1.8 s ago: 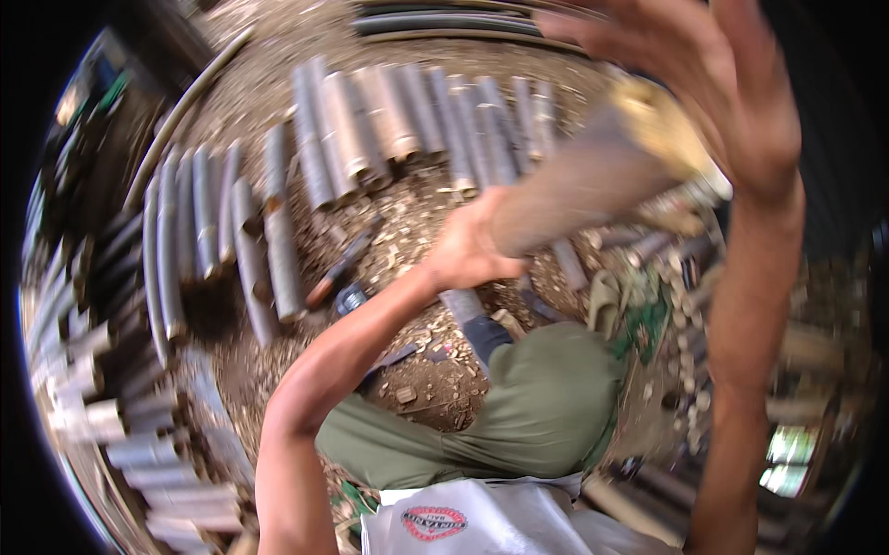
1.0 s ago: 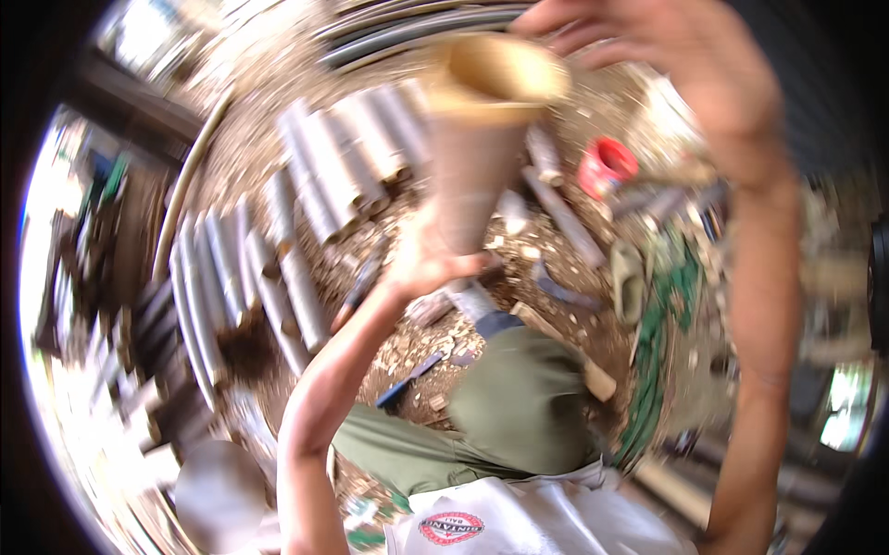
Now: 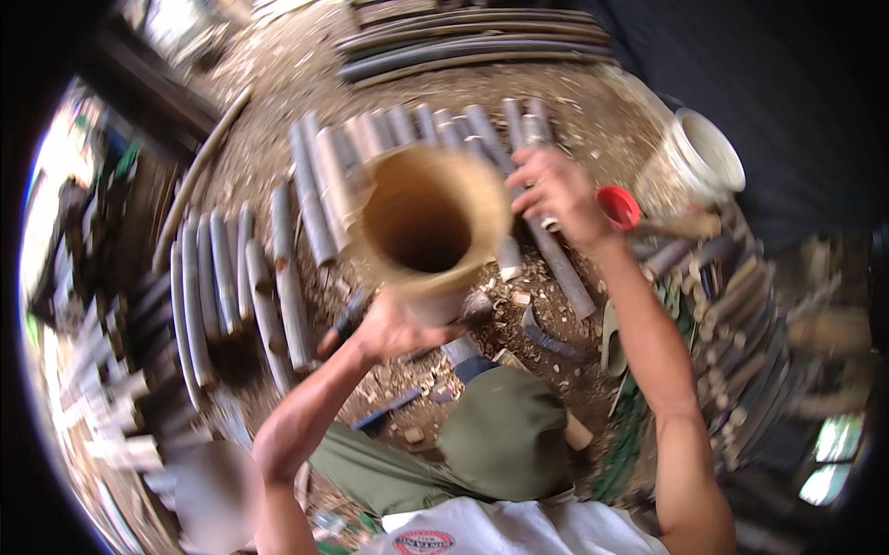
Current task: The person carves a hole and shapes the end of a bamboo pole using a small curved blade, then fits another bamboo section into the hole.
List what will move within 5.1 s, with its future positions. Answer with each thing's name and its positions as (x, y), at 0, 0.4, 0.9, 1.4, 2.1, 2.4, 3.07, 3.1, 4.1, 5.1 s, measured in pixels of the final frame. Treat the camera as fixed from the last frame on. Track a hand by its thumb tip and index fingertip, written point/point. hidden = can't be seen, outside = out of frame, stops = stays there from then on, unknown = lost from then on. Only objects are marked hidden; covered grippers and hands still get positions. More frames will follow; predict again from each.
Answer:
long brown bamboo section: (428, 257) (396, 306) (401, 293) (341, 316) (356, 435) stops
curved knife with dark handle: (551, 340) (551, 340) (551, 340) (551, 346) (478, 258) (457, 277) (459, 280) (461, 279) (485, 278) (480, 353)
bamboo pole with carved hole: (461, 352) (461, 352) (461, 352) (461, 352) (451, 333) stops
left hand: (442, 296)/(456, 263) (455, 332)/(404, 259) (410, 322)/(358, 245) (343, 354)/(323, 317) (458, 337)/(441, 350) (469, 331)/(455, 341) (469, 332)/(458, 337) (469, 332)/(458, 338) (467, 336)/(458, 338) (469, 333)/(465, 338)
right hand: (543, 160)/(520, 159) (498, 311)/(502, 254) (388, 341)/(396, 265) (564, 370)/(574, 339) (482, 258)/(475, 249) (451, 287)/(450, 276) (451, 294)/(450, 279) (451, 293)/(451, 279) (488, 257)/(487, 263) (487, 381)/(481, 374)

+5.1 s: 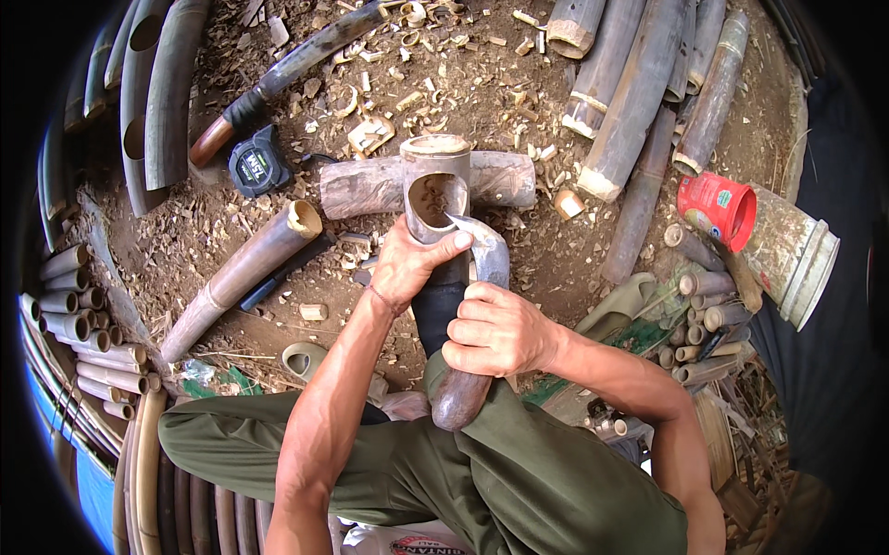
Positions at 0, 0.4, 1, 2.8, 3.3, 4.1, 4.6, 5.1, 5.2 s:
curved knife with dark handle: (479, 316) (490, 289) (588, 176) (462, 317) (457, 289) (458, 300) (540, 184) (513, 155) (501, 147)
left hand: (471, 238)/(456, 221) (476, 225)/(442, 218) (470, 236)/(438, 209) (438, 239)/(445, 217) (446, 225)/(443, 221) (441, 226)/(444, 224) (451, 224)/(443, 214) (451, 197)/(442, 215) (447, 198)/(444, 213)
right hand: (463, 358)/(459, 346) (479, 327)/(474, 320) (586, 148)/(592, 136) (459, 361)/(443, 348) (450, 330)/(447, 323) (449, 339)/(445, 332) (534, 175)/(544, 150) (489, 132)/(499, 123) (472, 129)/(481, 122)

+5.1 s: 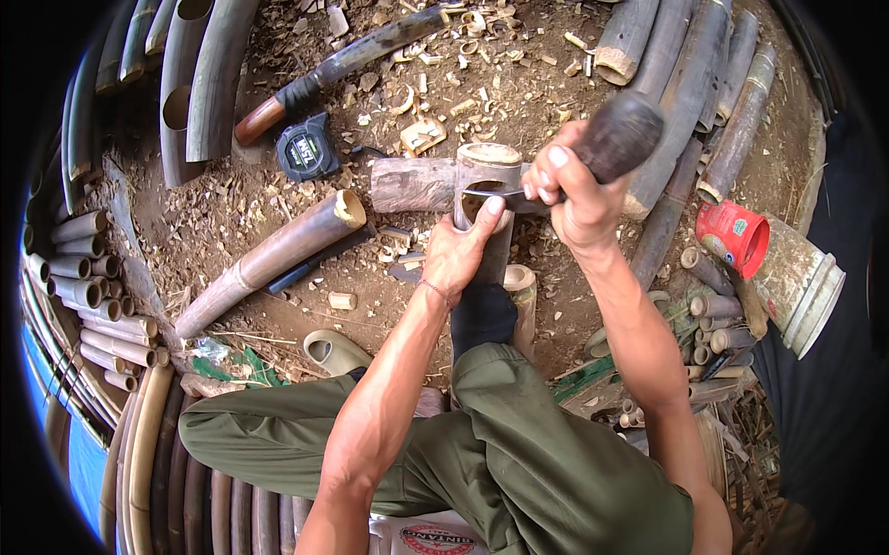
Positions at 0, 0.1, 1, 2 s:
curved knife with dark handle: (569, 173) (558, 164) (619, 295) (484, 301)
bamboo pole with carved hole: (485, 212) (485, 212) (508, 216) (485, 211)
left hand: (498, 203)/(480, 219) (495, 204)/(483, 218) (585, 406)/(554, 340) (479, 261)/(456, 283)
right hand: (552, 150)/(559, 142) (536, 145)/(542, 139) (601, 316)/(604, 252) (465, 308)/(474, 275)

